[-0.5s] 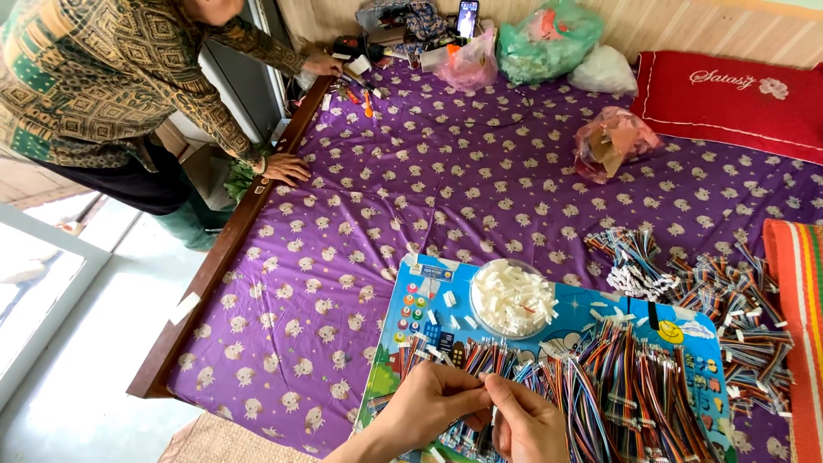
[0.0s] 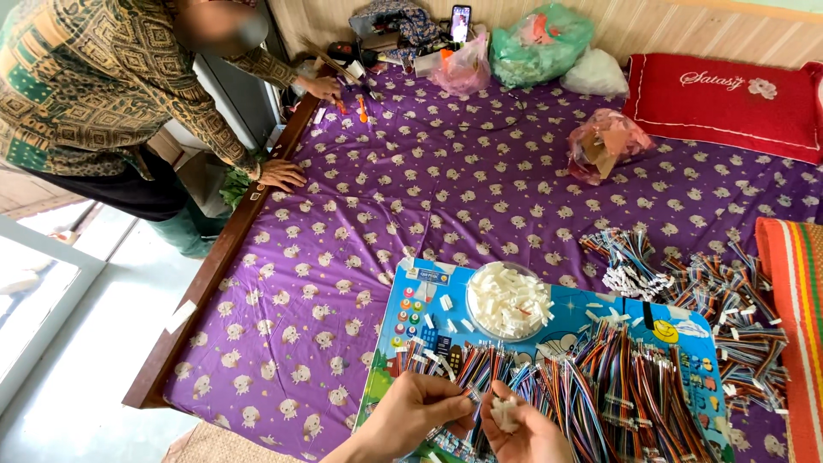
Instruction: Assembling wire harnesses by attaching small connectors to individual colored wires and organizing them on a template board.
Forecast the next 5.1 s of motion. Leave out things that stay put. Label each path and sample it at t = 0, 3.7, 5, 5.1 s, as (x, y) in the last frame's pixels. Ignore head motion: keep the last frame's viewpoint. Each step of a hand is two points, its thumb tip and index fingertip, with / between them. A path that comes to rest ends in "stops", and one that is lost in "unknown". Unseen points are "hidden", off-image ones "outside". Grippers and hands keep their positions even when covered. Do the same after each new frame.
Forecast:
multicolored wire bundle: (460, 409) (455, 414) (411, 438) (411, 439)
left hand: (473, 402)/(475, 414) (476, 426)/(472, 425) (467, 437)/(464, 445) (467, 437)/(464, 445)
right hand: (510, 403)/(494, 387) (513, 415)/(490, 404) (488, 415)/(479, 407) (488, 419)/(478, 408)

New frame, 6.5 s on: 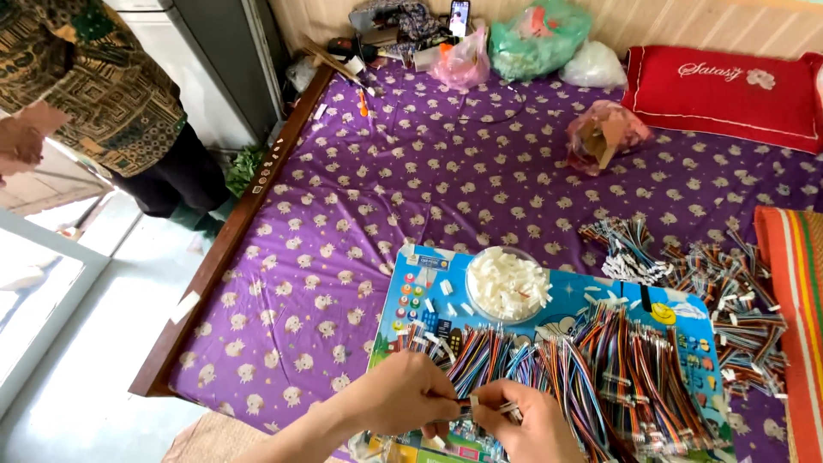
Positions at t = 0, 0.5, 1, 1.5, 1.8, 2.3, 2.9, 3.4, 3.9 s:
multicolored wire bundle: (457, 404) (449, 394) (404, 397) (408, 399) (405, 405) (405, 392) (411, 400) (431, 374) (444, 370)
handful of white connectors: (512, 412) (510, 405) (526, 415) (540, 424) (530, 423) (508, 422) hidden hidden hidden
small white connector: (473, 401) (474, 392) (432, 340) hidden hidden hidden (445, 355) (455, 356) (460, 357)
left hand: (458, 410)/(446, 432) (455, 401)/(433, 410) (431, 360)/(436, 366) (416, 386)/(414, 380) (410, 368)/(411, 376) (405, 359)/(393, 363) (443, 368)/(438, 370) (447, 370)/(432, 380) (452, 370)/(438, 386)
right hand: (472, 411)/(469, 404) (473, 398)/(469, 393) (500, 373)/(485, 375) (528, 384)/(509, 376) (517, 385)/(498, 380) (489, 385)/(474, 380) (458, 361)/(449, 368) (464, 357)/(465, 377) (465, 360)/(460, 370)

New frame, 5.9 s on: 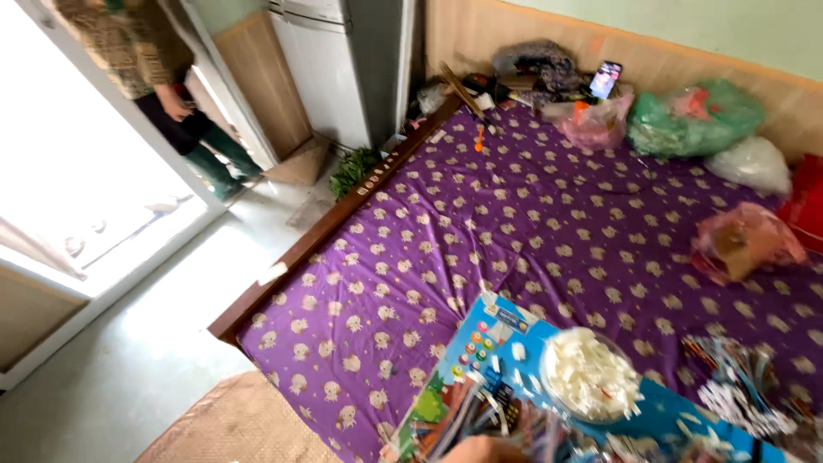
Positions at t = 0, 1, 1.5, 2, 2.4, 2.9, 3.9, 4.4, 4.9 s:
multicolored wire bundle: hidden (517, 404) (507, 429) outside outside outside outside outside outside

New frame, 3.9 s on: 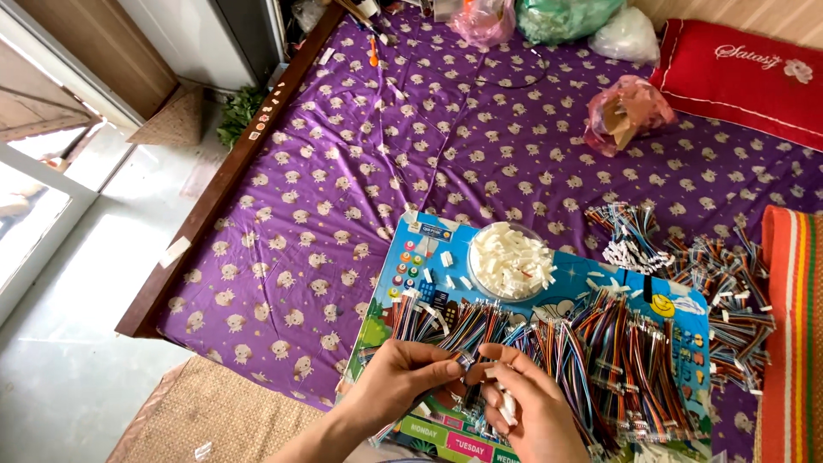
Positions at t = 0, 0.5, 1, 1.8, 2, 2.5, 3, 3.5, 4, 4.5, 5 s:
multicolored wire bundle: (437, 386) (460, 374) (472, 389) (413, 373) (413, 372) (408, 372) (409, 377) (407, 380) (438, 383) (425, 392) (450, 375)
handful of white connectors: (508, 404) hidden hidden hidden hidden (523, 414) (519, 417) (520, 403) hidden hidden hidden
left hand: (461, 368)/(470, 374) (464, 370)/(467, 382) (474, 392)/(475, 405) (465, 382)/(462, 392) (463, 378)/(459, 388) (462, 379)/(456, 390) (458, 383)/(456, 395) (463, 381)/(458, 394) (478, 370)/(476, 381) (477, 372)/(478, 379) (483, 367)/(478, 384)
right hand: (493, 365)/(482, 353) (484, 385)/(466, 364) (479, 377)/(464, 374) (494, 381)/(475, 364) (490, 378)/(471, 363) (487, 380)/(473, 363) (485, 384)/(475, 378) (496, 369)/(485, 367) (486, 363)/(477, 363) (491, 356)/(488, 380) (501, 350)/(470, 347)

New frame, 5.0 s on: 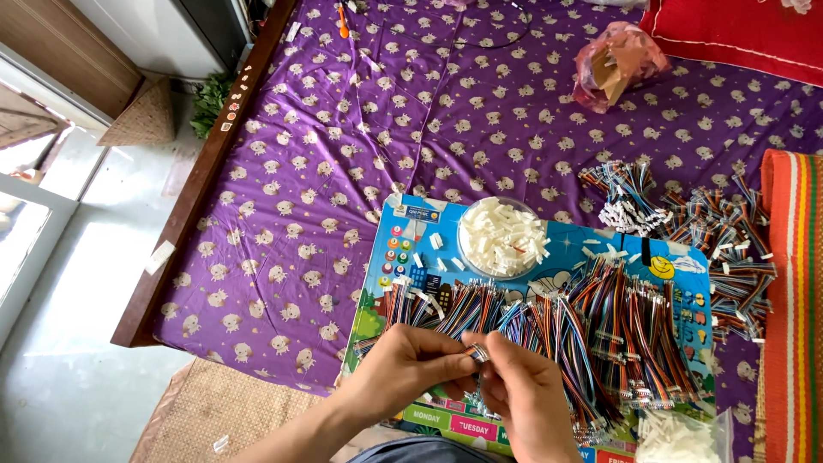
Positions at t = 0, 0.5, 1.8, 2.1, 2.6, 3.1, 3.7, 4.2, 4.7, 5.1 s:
multicolored wire bundle: (444, 370) (442, 381) (390, 401) (390, 400) (392, 397) (391, 391) (443, 387) (448, 379) (441, 375) (394, 339)
handful of white connectors: hidden hidden (512, 416) (512, 417) hidden hidden hidden (510, 393) hidden hidden
small white connector: hidden hidden (477, 388) (474, 388) (469, 385) (469, 384) (471, 382) (467, 376) (465, 371) (406, 293)
left hand: (476, 362)/(473, 379) (472, 377)/(477, 386) (454, 402)/(453, 413) (455, 404)/(451, 411) (454, 401)/(445, 410) (455, 396)/(447, 405) (459, 399)/(452, 410) (450, 390)/(436, 413) (450, 385)/(435, 409) (403, 312)/(397, 314)
right hand: (496, 339)/(463, 337) (476, 367)/(462, 353) (483, 384)/(467, 381) (481, 385)/(468, 381) (472, 392)/(459, 381) (469, 390)/(462, 383) (475, 392)/(472, 382) (466, 389)/(459, 377) (467, 381)/(464, 372) (517, 348)/(506, 344)

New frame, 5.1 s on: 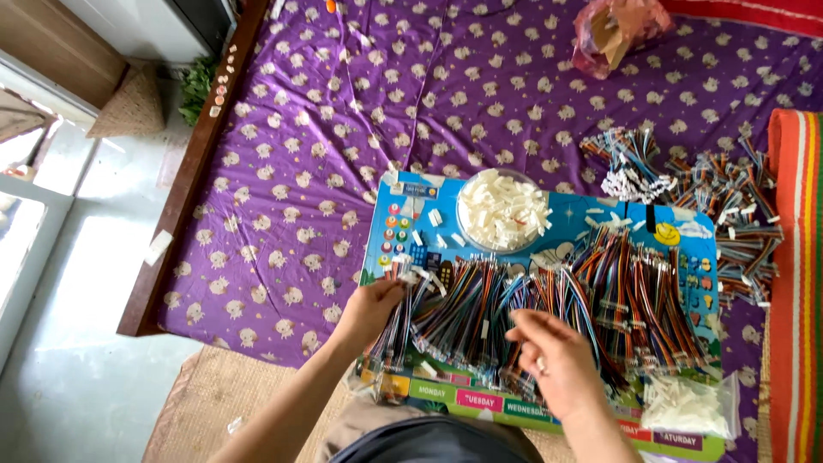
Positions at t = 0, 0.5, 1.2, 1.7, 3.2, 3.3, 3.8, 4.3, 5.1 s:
multicolored wire bundle: (396, 322) (400, 290) hidden hidden hidden hidden hidden hidden hidden
multicolored wire bundle: hidden (447, 325) (465, 332) (457, 331) (419, 387) (425, 388) (411, 381) (417, 388) (389, 390)
handful of white connectors: hidden hidden hidden hidden hidden hidden (500, 350) (505, 366) (513, 394)
small white connector: hidden hidden hidden hidden hidden hidden (475, 346) (476, 354) (478, 366)
left hand: (404, 294)/(398, 296) (429, 334)/(431, 347) (484, 325)/(496, 338) (472, 297)/(478, 313) (475, 342)/(469, 359) (475, 342)/(477, 360) (457, 348)/(463, 360) (464, 361)/(470, 373) (460, 381)/(454, 394)
right hand: (520, 326)/(509, 322) (471, 339)/(461, 351) (467, 396)/(448, 405) (495, 345)/(473, 351) (471, 320)/(459, 330) (469, 321)/(457, 322) (482, 342)/(470, 310) (471, 348)/(466, 344) (481, 366)/(465, 359)

